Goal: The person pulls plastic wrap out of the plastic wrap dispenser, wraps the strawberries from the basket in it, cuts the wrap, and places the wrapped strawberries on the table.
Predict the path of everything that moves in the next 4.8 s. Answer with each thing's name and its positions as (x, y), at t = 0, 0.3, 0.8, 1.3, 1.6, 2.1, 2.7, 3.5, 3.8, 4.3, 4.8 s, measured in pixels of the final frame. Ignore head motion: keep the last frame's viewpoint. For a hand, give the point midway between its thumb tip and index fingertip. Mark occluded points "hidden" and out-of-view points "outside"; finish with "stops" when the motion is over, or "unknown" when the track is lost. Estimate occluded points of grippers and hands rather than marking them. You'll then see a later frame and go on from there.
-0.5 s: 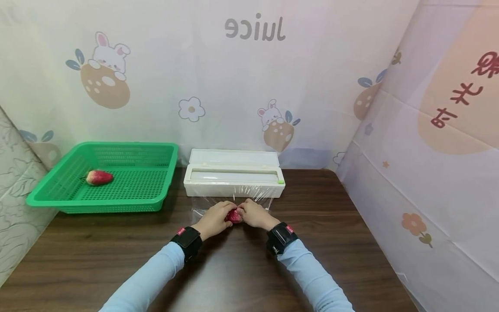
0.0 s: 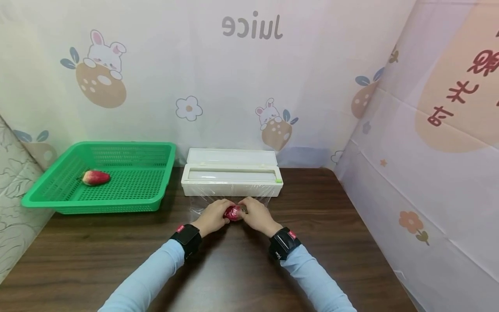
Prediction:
red and cream strawberry: (233, 213) (232, 212) (231, 208) (231, 207) (232, 204) (230, 204) (231, 205) (233, 205) (233, 205) (233, 209) (230, 202)
clear plastic wrap sheet: (232, 200) (230, 199) (229, 199) (229, 197) (230, 196) (229, 197) (229, 199) (232, 200) (233, 201) (247, 208) (229, 196)
left hand: (239, 214) (238, 213) (237, 210) (235, 207) (235, 204) (235, 203) (236, 203) (240, 206) (240, 206) (247, 211) (256, 220)
right hand: (245, 210) (241, 215) (242, 210) (241, 207) (241, 204) (241, 203) (241, 205) (241, 207) (242, 205) (275, 179) (280, 185)

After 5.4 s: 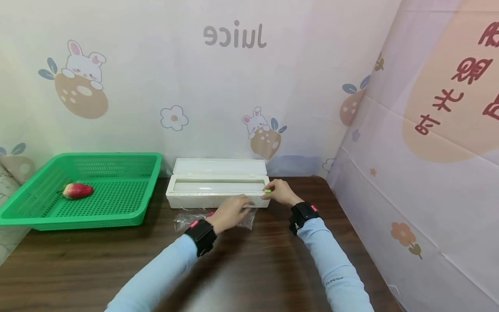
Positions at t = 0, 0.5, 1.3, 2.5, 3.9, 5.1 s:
left hand: (260, 209) (279, 194) (275, 193) (263, 193) (262, 190) (240, 190)

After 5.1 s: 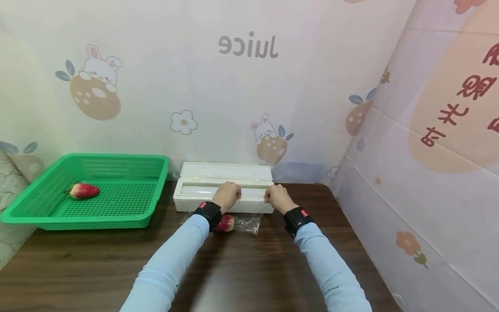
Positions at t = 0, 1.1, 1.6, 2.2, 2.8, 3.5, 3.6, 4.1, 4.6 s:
left hand: (246, 195) (241, 196) (237, 196) (207, 195) (188, 192) (190, 193) (200, 193) (236, 223) (235, 228)

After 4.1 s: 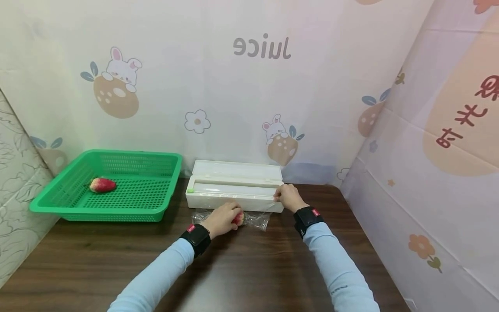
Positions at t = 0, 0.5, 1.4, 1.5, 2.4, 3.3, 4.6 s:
red and cream strawberry: (236, 218) (236, 223) (238, 248) (238, 251) (239, 257) (237, 249) (236, 246)
clear plastic wrap sheet: (244, 218) (248, 223) (240, 244) (241, 247) (242, 249) (239, 247) (238, 247)
left hand: (246, 220) (245, 225) (248, 249) (249, 251) (249, 256) (246, 252) (241, 244)
right hand: (282, 199) (282, 197) (251, 226) (247, 230) (241, 238) (241, 236) (247, 249)

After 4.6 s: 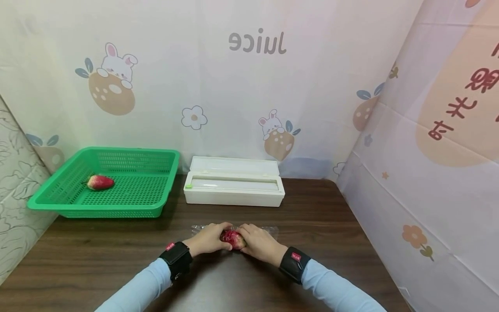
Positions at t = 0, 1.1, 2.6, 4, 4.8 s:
red and cream strawberry: (234, 239) (234, 235) (238, 228) (232, 227) (232, 223)
clear plastic wrap sheet: (235, 235) (226, 234) (238, 228) (230, 227) (230, 222)
left hand: (239, 238) (224, 234) (241, 230) (217, 224) (216, 215)
right hand: (245, 242) (244, 238) (246, 223) (241, 229) (241, 225)

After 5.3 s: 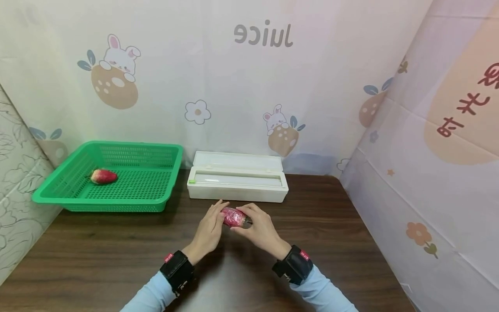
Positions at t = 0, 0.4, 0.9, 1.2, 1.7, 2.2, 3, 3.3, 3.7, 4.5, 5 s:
red and cream strawberry: (234, 218) (228, 214) (222, 215) (220, 218) (217, 220) (224, 232) (230, 241) (233, 243) (233, 249) (235, 246) (234, 237)
clear plastic wrap sheet: (235, 218) (229, 215) (224, 216) (221, 219) (219, 221) (224, 232) (237, 227) (238, 229) (238, 236) (237, 233) (236, 232)
left hand: (233, 208) (226, 202) (220, 199) (219, 201) (220, 203) (224, 225) (236, 239) (237, 241) (238, 247) (239, 245) (238, 235)
right hand: (240, 220) (236, 216) (230, 219) (228, 222) (225, 223) (234, 232) (251, 203) (250, 206) (246, 211) (250, 194) (239, 211)

